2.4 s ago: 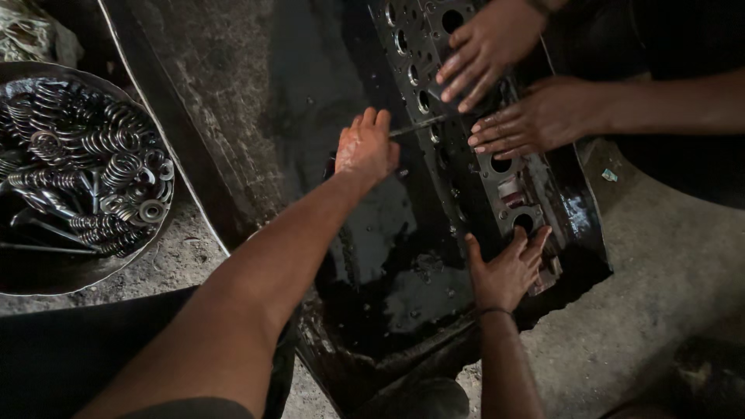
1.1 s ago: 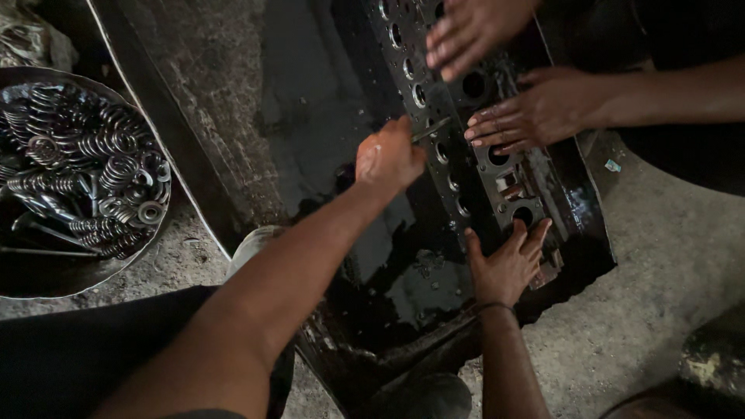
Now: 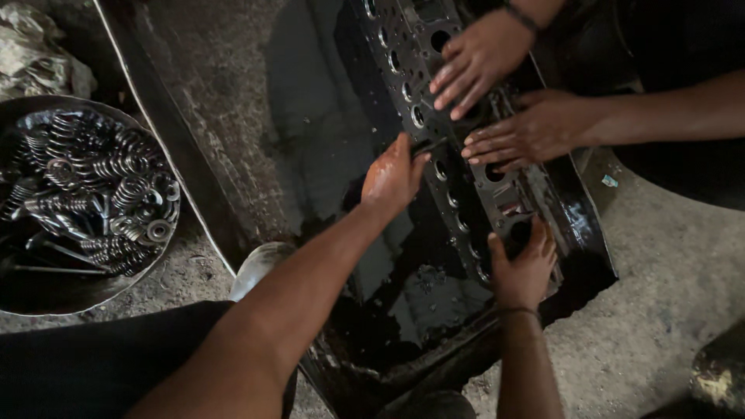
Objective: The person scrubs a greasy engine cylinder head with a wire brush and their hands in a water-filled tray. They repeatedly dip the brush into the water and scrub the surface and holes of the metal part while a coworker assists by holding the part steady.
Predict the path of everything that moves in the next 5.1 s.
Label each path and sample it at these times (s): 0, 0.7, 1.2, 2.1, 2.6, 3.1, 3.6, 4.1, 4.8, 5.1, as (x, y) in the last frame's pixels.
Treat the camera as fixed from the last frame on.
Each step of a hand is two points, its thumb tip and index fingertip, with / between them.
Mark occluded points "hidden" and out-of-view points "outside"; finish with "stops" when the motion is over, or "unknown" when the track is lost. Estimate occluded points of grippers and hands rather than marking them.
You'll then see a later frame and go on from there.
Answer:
thin wire brush: (421, 149) (418, 144) (413, 142) (405, 139) (408, 136) (411, 133) hidden hidden hidden hidden
left hand: (427, 154)/(409, 147) (423, 156)/(407, 142) (429, 153)/(422, 143) (388, 151)/(382, 146) (420, 137)/(419, 118) (406, 148)/(402, 129) (416, 156)/(404, 128) (439, 250)/(435, 246) (469, 329)/(451, 269) (453, 322)/(435, 269)
right hand: (490, 239)/(538, 217) (489, 237)/(537, 215) (482, 236)/(540, 215) (480, 237)/(543, 216) (479, 235)/(545, 217) (477, 236)/(544, 216) (479, 246)/(546, 224) (476, 271)/(528, 243) (446, 376)/(518, 343) (444, 370)/(511, 341)

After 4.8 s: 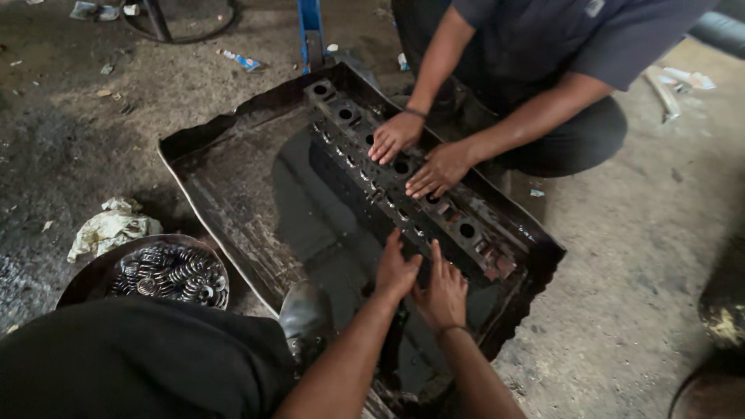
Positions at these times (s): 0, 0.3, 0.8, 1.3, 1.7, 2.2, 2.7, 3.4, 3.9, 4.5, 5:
small dark scrubbing pad: hidden hidden hidden (414, 261) (383, 269) (385, 271) (398, 253) (417, 228) (414, 224) (388, 257) (379, 269)
left hand: (420, 256)/(396, 227) (413, 261)/(390, 233) (391, 243)/(372, 220) (387, 262)/(383, 260) (360, 275)/(357, 275) (375, 273)/(373, 258) (381, 271)/(374, 263) stops
right hand: (413, 285)/(440, 242) (408, 278)/(430, 238) (394, 270)/(417, 233) (409, 261)/(428, 244) (386, 278)/(386, 265) (386, 269)/(389, 263) (393, 231)/(408, 217) (394, 240)/(411, 237) (397, 233)/(407, 233) (392, 255)/(396, 245) (380, 275)/(381, 269)

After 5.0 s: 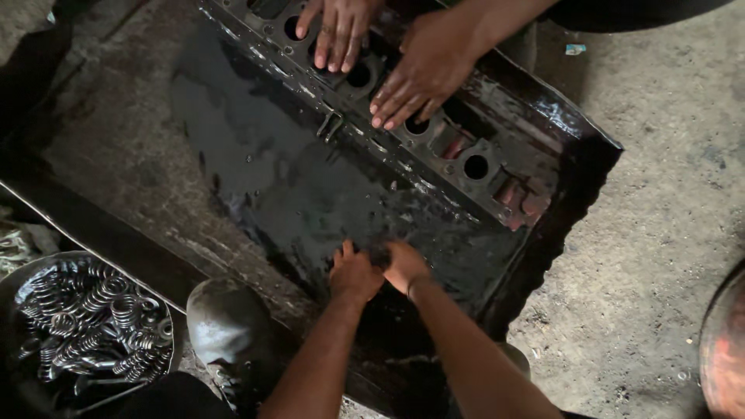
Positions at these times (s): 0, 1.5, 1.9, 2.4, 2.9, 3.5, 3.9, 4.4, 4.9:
small dark scrubbing pad: (381, 256) (474, 173) (467, 195) (456, 198) (461, 195) (478, 177) (461, 237) (436, 250) (421, 257)
left hand: (382, 268)/(367, 257) (386, 262)/(378, 265) (388, 263)/(377, 262) (386, 271)/(377, 264) (417, 193)/(424, 154) (438, 211)/(439, 147) (412, 214)/(440, 153) (419, 211)/(433, 149) (424, 210)/(442, 154)
right hand: (384, 266)/(383, 253) (463, 134)/(472, 153) (441, 163)/(460, 194) (431, 172)/(445, 198) (445, 170)/(456, 196) (482, 159)/(481, 170) (452, 216)/(456, 238) (426, 244)/(451, 226) (416, 264)/(426, 254)

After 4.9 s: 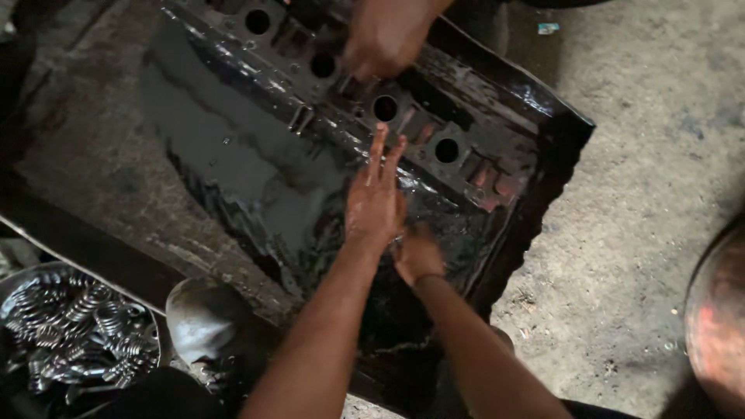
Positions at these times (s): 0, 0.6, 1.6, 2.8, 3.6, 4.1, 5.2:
small dark scrubbing pad: (402, 239) (460, 144) (471, 169) (452, 122) (401, 231) hidden (422, 156)
left hand: (390, 191)/(400, 133) (387, 188)/(401, 133) (388, 190)/(401, 132) (385, 177)/(393, 126) (385, 185)/(393, 129) (391, 194)/(394, 132) (369, 196)/(370, 146)
right hand: (397, 246)/(406, 236) (439, 152)/(437, 148) (453, 169)/(455, 158) (441, 122)/(444, 120) (398, 227)/(402, 222) (384, 236)/(389, 232) (410, 154)/(419, 144)

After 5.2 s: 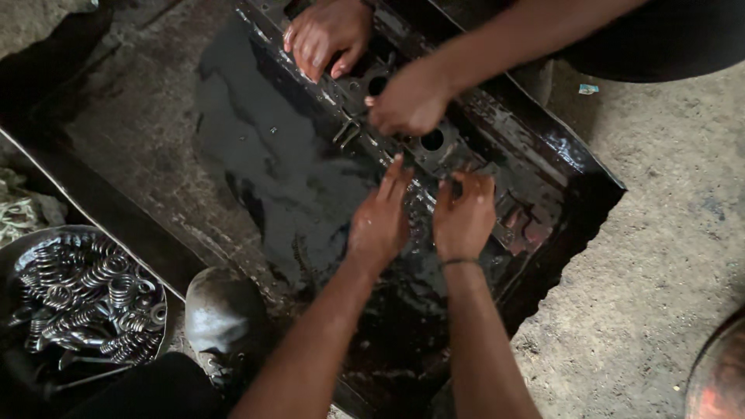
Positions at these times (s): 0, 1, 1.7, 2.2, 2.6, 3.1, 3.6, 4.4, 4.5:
small dark scrubbing pad: (456, 187) (456, 183) (474, 185) (465, 207) (460, 207) (461, 217) (480, 210) hidden hidden
left hand: (397, 216)/(407, 170) (412, 192)/(424, 158) (431, 222)/(444, 168) (430, 218)/(443, 163) (427, 218)/(441, 177) (427, 214)/(442, 171) (428, 215)/(447, 168) (426, 222)/(445, 170) (427, 224)/(446, 172)
right hand: (445, 183)/(455, 175) (445, 180)/(454, 172) (454, 181)/(472, 188) (459, 170)/(463, 198) (445, 164)/(455, 212) (448, 178)/(458, 218) (476, 184)/(480, 209) (393, 263)/(398, 247) (410, 263)/(416, 252)

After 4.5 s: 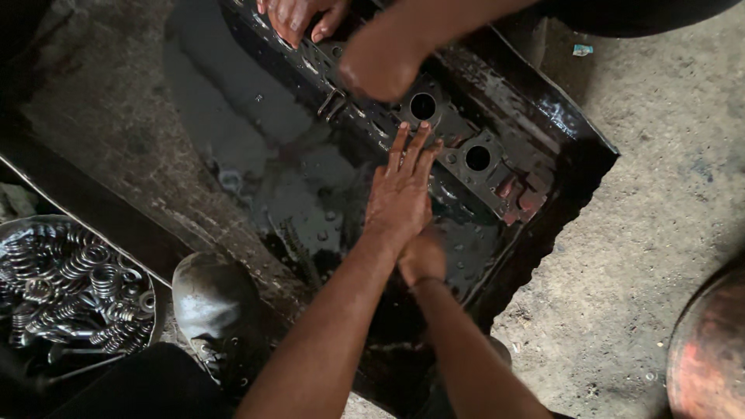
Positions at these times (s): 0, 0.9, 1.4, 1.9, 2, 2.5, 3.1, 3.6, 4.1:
small dark scrubbing pad: hidden (493, 147) (506, 147) (494, 164) (491, 172) (495, 178) (517, 179) (498, 186) (443, 143)
left hand: (418, 198)/(437, 142) (419, 188)/(439, 141) (404, 183)/(426, 135) (419, 178)/(439, 140) (418, 187)/(439, 140) (411, 188)/(435, 145) (412, 195)/(437, 145) (416, 202)/(435, 152) (416, 193)/(436, 143)
right hand: (400, 239)/(406, 227) (490, 139)/(499, 132) (504, 142)/(509, 134) (493, 157)/(498, 153) (490, 166)/(496, 161) (492, 174)/(497, 174) (522, 164)/(527, 162) (503, 170)/(503, 173) (443, 149)/(442, 133)

